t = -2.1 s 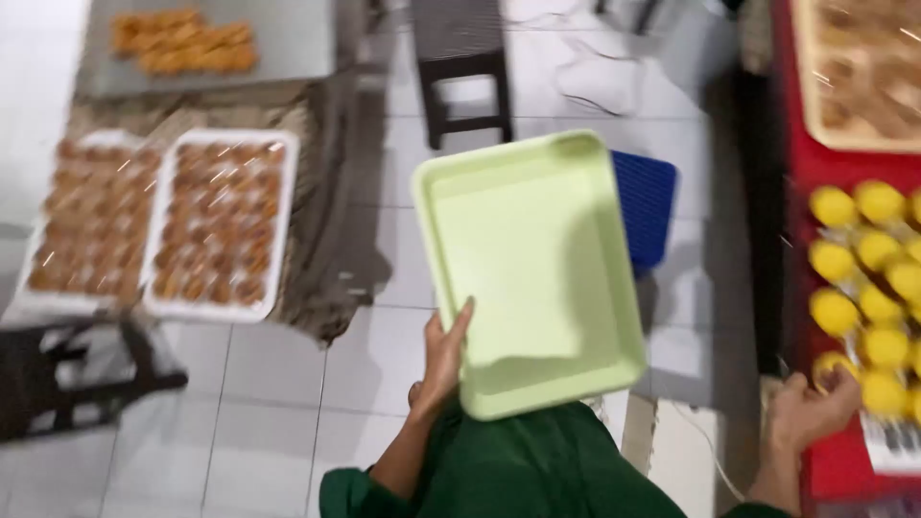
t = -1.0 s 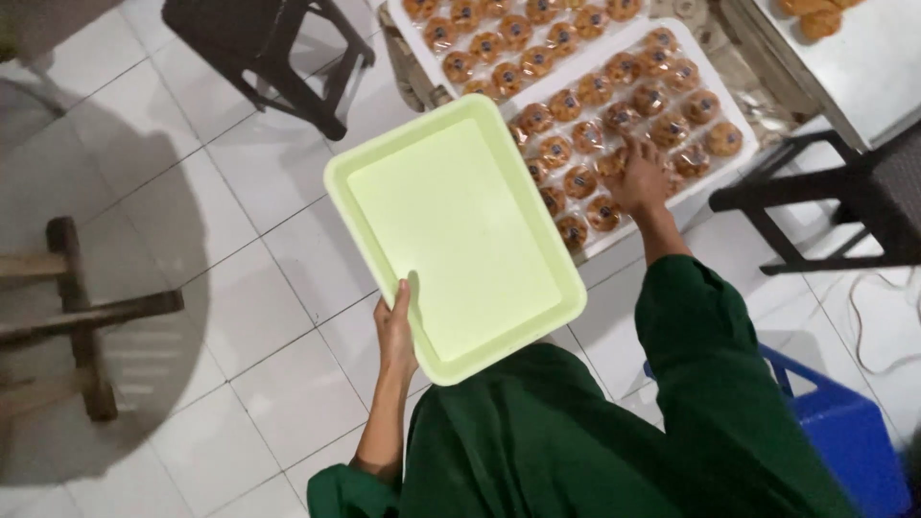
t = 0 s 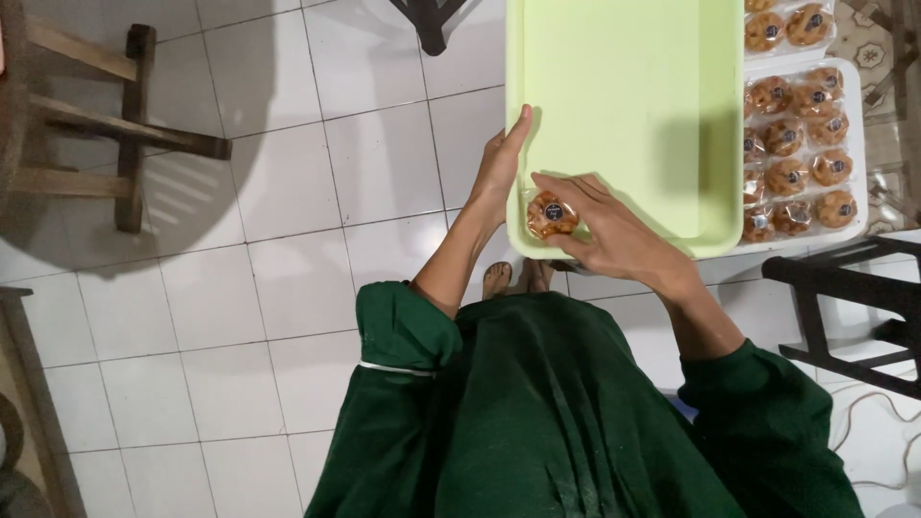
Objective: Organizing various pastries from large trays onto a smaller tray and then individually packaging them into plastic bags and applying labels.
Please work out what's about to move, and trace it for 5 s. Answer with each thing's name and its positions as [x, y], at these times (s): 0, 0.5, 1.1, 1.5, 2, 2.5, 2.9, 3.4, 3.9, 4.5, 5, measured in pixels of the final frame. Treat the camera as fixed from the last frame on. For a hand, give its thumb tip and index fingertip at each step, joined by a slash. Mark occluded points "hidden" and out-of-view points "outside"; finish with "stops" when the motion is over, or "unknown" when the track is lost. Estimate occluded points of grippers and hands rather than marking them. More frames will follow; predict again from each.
light green plastic tray: [625, 108] [629, 98] [608, 95] [579, 95] [542, 98] [496, 97] [502, 106] [559, 116] [619, 135] [630, 132] [611, 113]
wrapped round pastry with label: [551, 214] [550, 210] [539, 204] [523, 200] [503, 206] [473, 213] [477, 220] [516, 232] [561, 244] [563, 243] [550, 227]
wrapped round pastry with label: hidden hidden [639, 240] [639, 240] [639, 240] [641, 242] [640, 249] [775, 198] [550, 217] [553, 207] [485, 226]
left hand: [524, 111]/[537, 133] [518, 98]/[533, 121] [507, 95]/[524, 106] [486, 97]/[507, 100] [458, 104]/[474, 112] [414, 123]/[437, 131] [418, 134]/[442, 138] [469, 142]/[481, 140] [527, 145]/[546, 153] [557, 152]/[555, 155] [539, 143]/[538, 130]
right hand: [556, 243]/[528, 177] [551, 222]/[527, 174] [712, 158]/[718, 133] [746, 205]/[752, 193] [615, 240]/[644, 217] [615, 251]/[643, 222] [620, 246]/[634, 226] [790, 190]/[817, 181] [560, 192]/[563, 165] [568, 186]/[570, 159] [528, 217]/[534, 156]

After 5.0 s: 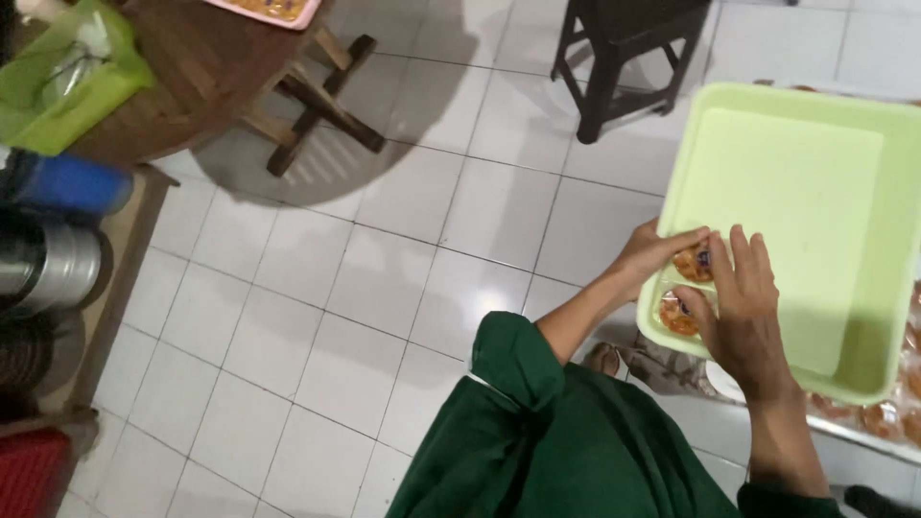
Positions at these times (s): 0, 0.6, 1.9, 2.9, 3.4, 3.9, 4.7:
light green plastic tray: [789, 237] [752, 215] [516, 151] [253, 119] [231, 112] [233, 81] [247, 52]
pink tray of wrapped pastries: [265, 9] [265, 9] [265, 9] [265, 9] outside outside outside
wrapped round pastry with label: [681, 312] [657, 294] [484, 240] [266, 171] [228, 168] [220, 146] [223, 116]
wrapped round pastry with label: [695, 260] [673, 241] [451, 200] [225, 144] [196, 137] [197, 115] [211, 85]
left hand: [710, 235]/[703, 228] [678, 217]/[676, 208] [418, 175]/[446, 177] [223, 166]/[227, 162] [196, 158]/[205, 154] [190, 140]/[191, 133] [192, 101]/[201, 98]
right hand: [677, 290]/[713, 239] [654, 271]/[691, 218] [616, 189]/[611, 197] [321, 107]/[323, 104] outside outside outside

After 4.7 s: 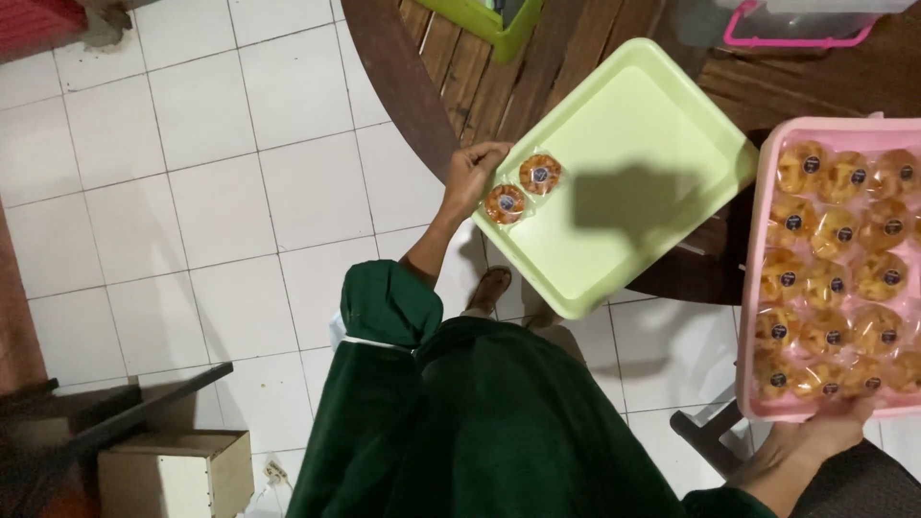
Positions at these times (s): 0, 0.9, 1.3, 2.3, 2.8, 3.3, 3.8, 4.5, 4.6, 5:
light green plastic tray: [614, 177] hidden hidden [628, 173] [628, 173] [638, 175] [592, 175] [543, 188] [541, 197] [542, 203]
pink tray of wrapped pastries: [849, 270] [658, 210] [658, 193] [847, 235] [850, 301] [905, 298] [913, 267] [871, 207] [875, 183] [856, 180]
wrapped round pastry with label: [505, 203] hidden hidden [533, 192] [521, 195] [509, 198] [499, 201] [442, 235] [441, 241] [439, 244]
wrapped round pastry with label: [540, 174] hidden hidden [565, 162] [565, 162] [563, 160] [534, 163] [468, 188] [467, 193] [465, 198]
left hand: [504, 149]/[515, 147] [476, 154]/[509, 167] [496, 159]/[507, 158] [534, 196]/[531, 159] [571, 230]/[565, 175] [557, 187]/[555, 140] [494, 157]/[480, 170] [426, 193]/[422, 210] [424, 197]/[420, 213] [422, 200]/[418, 218]
right hand: [874, 400]/[855, 385] [741, 307]/[725, 293] [751, 286]/[727, 280] outside/[916, 358] [881, 431]/[881, 412] [908, 430]/[905, 388] [890, 369]/[869, 370] [855, 303]/[817, 314] [867, 288]/[816, 293] [855, 327]/[792, 316]

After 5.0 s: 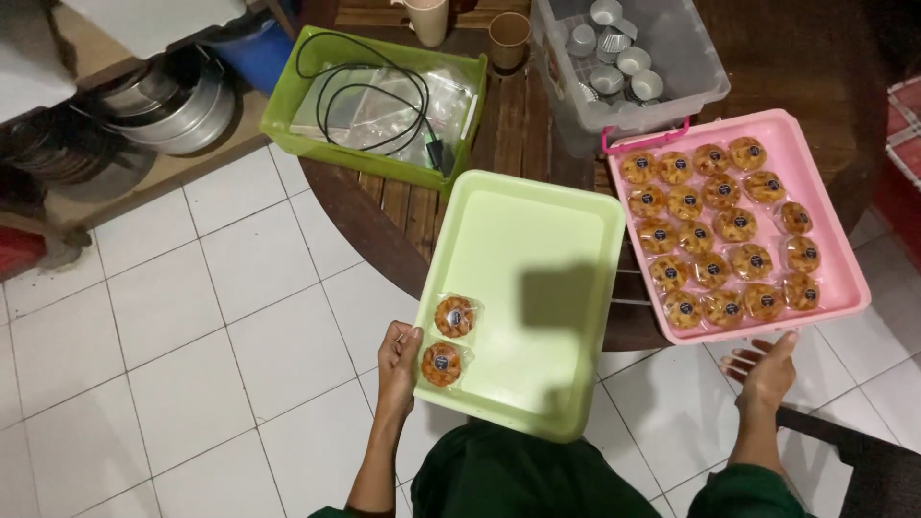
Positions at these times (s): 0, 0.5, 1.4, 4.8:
light green plastic tray: [518, 304] [510, 309] [512, 309] outside
wrapped round pastry with label: [440, 363] [436, 367] [429, 368] outside
wrapped round pastry with label: [455, 317] [447, 321] [445, 322] outside
left hand: [417, 328]/[416, 344] [411, 333]/[411, 347] [406, 331]/[403, 347] outside
right hand: [797, 335]/[750, 342] [666, 436]/[652, 456] [652, 439]/[642, 451] unknown

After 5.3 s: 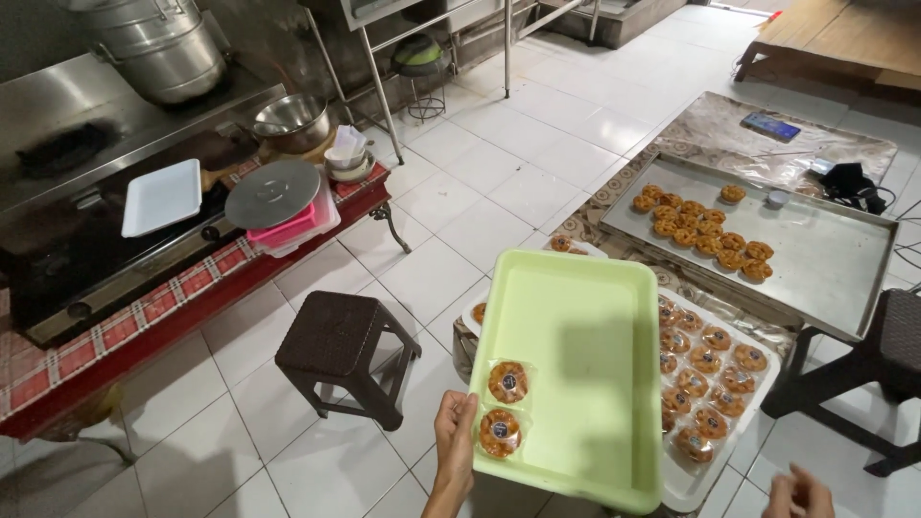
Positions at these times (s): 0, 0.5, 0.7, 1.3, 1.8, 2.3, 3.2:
light green plastic tray: [570, 371] [585, 371] [584, 366] [597, 309] [576, 291] [474, 239] [426, 241]
wrapped round pastry with label: [499, 432] [528, 447] [532, 440] [541, 369] [533, 342] [697, 420] outside
wrapped round pastry with label: [507, 381] [536, 392] [542, 387] [556, 335] [544, 310] [703, 383] [680, 496]
left hand: [474, 394]/[471, 413] [500, 416]/[500, 427] [502, 407]/[501, 420] [519, 342]/[520, 353] [511, 321]/[508, 329] [417, 297]/[415, 304] [371, 298]/[369, 309]
right hand: [779, 472]/[794, 465] [532, 398]/[556, 371] [542, 392]/[558, 379] [549, 341]/[575, 328] [542, 310]/[560, 310] [712, 385]/[725, 398] [680, 491]/[697, 498]

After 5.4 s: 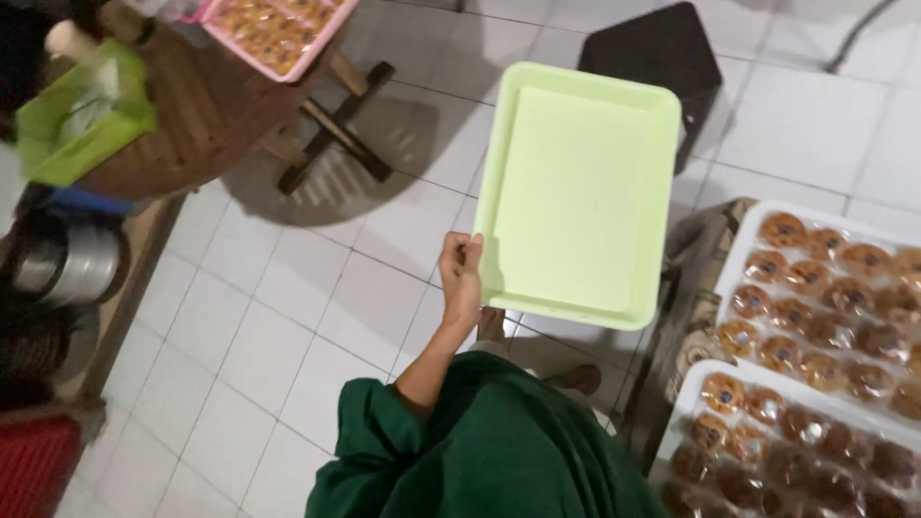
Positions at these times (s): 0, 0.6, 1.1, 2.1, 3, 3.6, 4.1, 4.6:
light green plastic tray: [578, 194] [721, 312] [697, 294] [243, 138] [568, 387] outside outside outside
wrapped round pastry with label: hidden [621, 384] [471, 303] [277, 198] [461, 386] outside outside outside
wrapped round pastry with label: hidden [604, 333] [568, 315] [249, 218] [457, 347] outside outside outside
left hand: [472, 237]/[474, 248] [586, 276]/[582, 288] [570, 273]/[558, 284] [220, 214]/[225, 221] [480, 336]/[473, 334] outside outside outside
right hand: [916, 350]/[920, 353] [593, 336]/[617, 320] [552, 322]/[588, 288] [551, 265]/[559, 245] outside outside outside outside

